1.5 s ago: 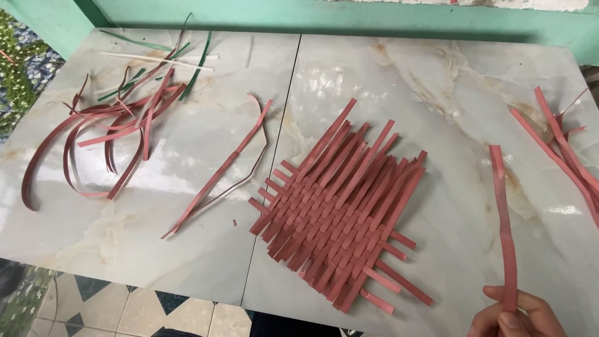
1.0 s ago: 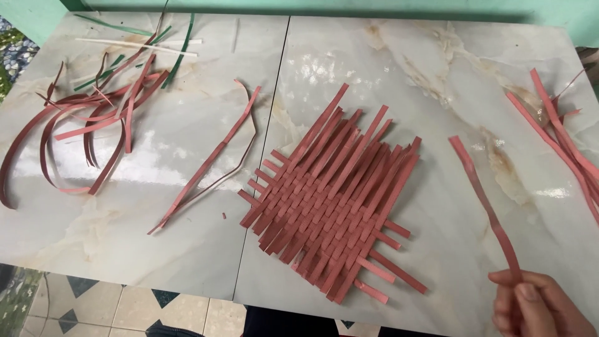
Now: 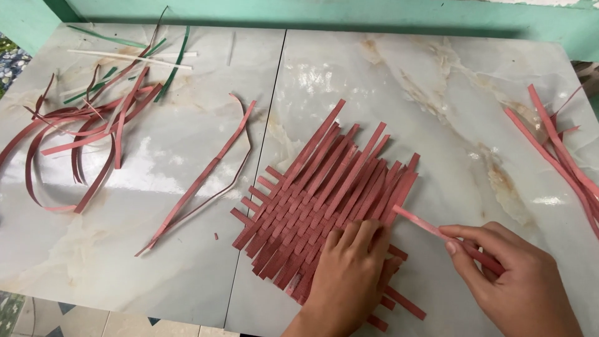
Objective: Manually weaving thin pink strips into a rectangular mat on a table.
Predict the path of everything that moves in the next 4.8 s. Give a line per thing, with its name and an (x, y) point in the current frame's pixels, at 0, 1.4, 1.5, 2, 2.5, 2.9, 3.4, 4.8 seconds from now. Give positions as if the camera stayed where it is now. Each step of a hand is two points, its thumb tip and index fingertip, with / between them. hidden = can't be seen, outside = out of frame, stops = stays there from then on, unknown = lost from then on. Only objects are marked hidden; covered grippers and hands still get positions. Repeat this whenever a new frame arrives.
pink weaving strip: (479, 256) (477, 249) (477, 248) (475, 250) (478, 240) (468, 241) (465, 241) (465, 233)
left hand: (399, 257)/(388, 235) (392, 268)/(387, 237) (392, 268)/(387, 237) (395, 270)/(389, 236) (393, 270)/(387, 238) (393, 270)/(387, 238) (392, 270)/(388, 239) (389, 268)/(384, 247)
right hand: (452, 246)/(440, 233) (442, 239)/(435, 231) (443, 238)/(437, 231) (444, 235)/(434, 227) (446, 231)/(438, 223) (442, 230)/(433, 222) (434, 224)/(423, 214) (433, 224)/(427, 220)

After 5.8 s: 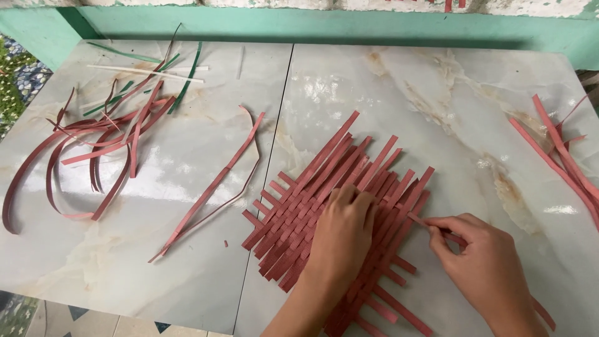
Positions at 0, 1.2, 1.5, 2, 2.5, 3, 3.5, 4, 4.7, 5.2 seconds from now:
pink weaving strip: (453, 238) (454, 239) (451, 237) (445, 236) (444, 234) (446, 234) (448, 234) (449, 235) (438, 240) (440, 242)
left hand: (371, 205)/(373, 206) (371, 212)/(373, 197) (370, 214)/(374, 199) (362, 201)/(368, 189) (355, 205)/(356, 207) (351, 211)/(359, 206) (350, 210)/(358, 211) (354, 204)/(356, 204) (362, 204)/(362, 200) (354, 211)/(361, 200)
right hand: (435, 233)/(422, 226) (426, 231)/(424, 219) (427, 232)/(436, 207) (431, 240)/(432, 226) (440, 240)/(431, 226) (440, 239)/(429, 227) (443, 236)/(429, 223) (437, 235)/(423, 225) (429, 241)/(423, 229) (433, 245)/(431, 238)

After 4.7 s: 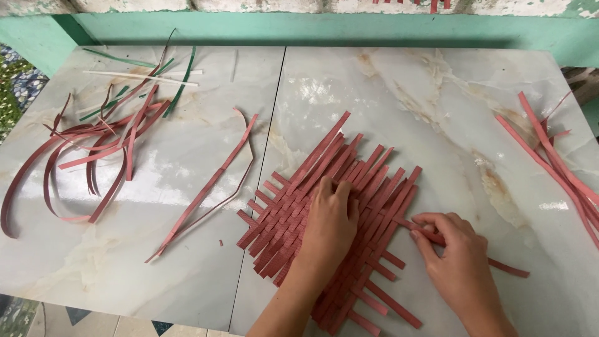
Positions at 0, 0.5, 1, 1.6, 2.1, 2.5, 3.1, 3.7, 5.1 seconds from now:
pink weaving strip: (425, 233) (427, 234) (425, 232) (415, 230) (411, 225) (412, 225) (411, 226) stops
left hand: (351, 199)/(351, 196) (344, 207)/(351, 196) (344, 205)/(354, 195) (345, 205)/(349, 189) (335, 195)/(338, 198) (333, 201)/(339, 188) (333, 202)/(346, 175) (333, 204)/(341, 184) (332, 201)/(344, 189)
right hand: (416, 234)/(411, 222) (420, 237)/(419, 232) (416, 235)/(416, 229) (406, 231)/(405, 226) (416, 234)/(412, 224) (417, 232)/(412, 224) (416, 234)/(412, 224) (413, 234)/(409, 222) (422, 240)/(416, 231)

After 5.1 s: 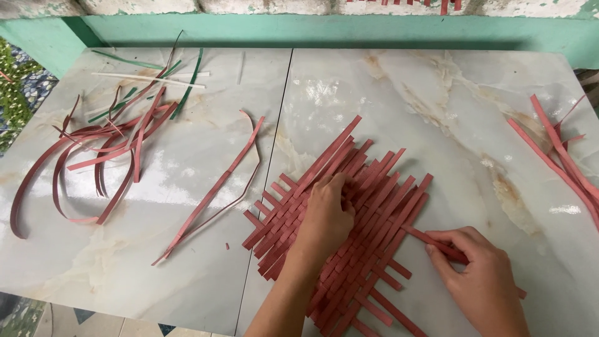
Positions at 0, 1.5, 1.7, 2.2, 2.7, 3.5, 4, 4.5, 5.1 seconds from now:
pink weaving strip: (416, 233) (406, 228) (405, 228) (400, 226) (393, 222) (393, 219) stops
left hand: (340, 206)/(352, 194) (332, 200)/(345, 176) (334, 200)/(342, 181) (331, 203)/(343, 185) (335, 200)/(341, 176) (325, 191)/(330, 175) (321, 192)/(330, 171) (326, 191)/(329, 175) (323, 191)/(329, 179)
right hand: (431, 248)/(425, 238) (427, 245)/(422, 236) (428, 246)/(422, 236) (424, 246)/(419, 235) (413, 241)/(410, 230) (426, 245)/(424, 238) (425, 244)/(421, 237) stops

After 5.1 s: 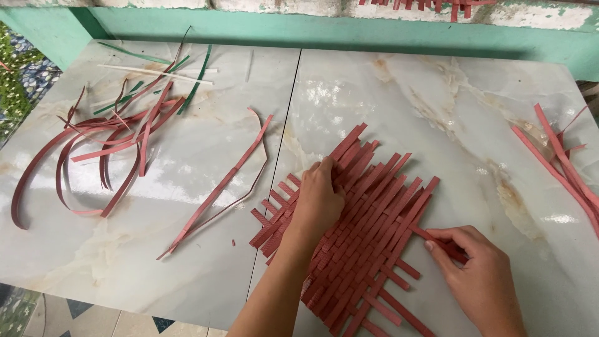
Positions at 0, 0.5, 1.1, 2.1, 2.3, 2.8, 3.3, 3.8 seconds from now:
left hand: (331, 189)/(337, 177) (333, 187)/(337, 174) (334, 190)/(335, 167) (327, 176)/(326, 171) (320, 181)/(327, 168) (316, 187)/(330, 165) (325, 183)/(327, 170) (319, 182)/(331, 171)

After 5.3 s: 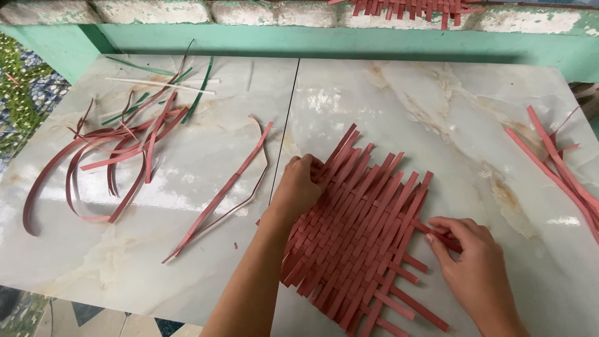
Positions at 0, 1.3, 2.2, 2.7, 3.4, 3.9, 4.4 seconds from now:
pink weaving strip: (386, 208) (379, 201) (379, 190) (378, 199) (375, 205) (371, 214) (369, 219)
left hand: (318, 183)/(322, 169) (321, 184)/(314, 161) (344, 213)/(324, 156) (342, 210)/(320, 168) (342, 214)/(351, 189) (361, 226)/(345, 198) (360, 222)/(338, 210)
right hand: (431, 238)/(428, 225) (423, 230)/(419, 221) (436, 217)/(428, 208) (432, 225)/(428, 220) (374, 236)/(399, 210) (366, 249)/(394, 213) (364, 246)/(393, 226)

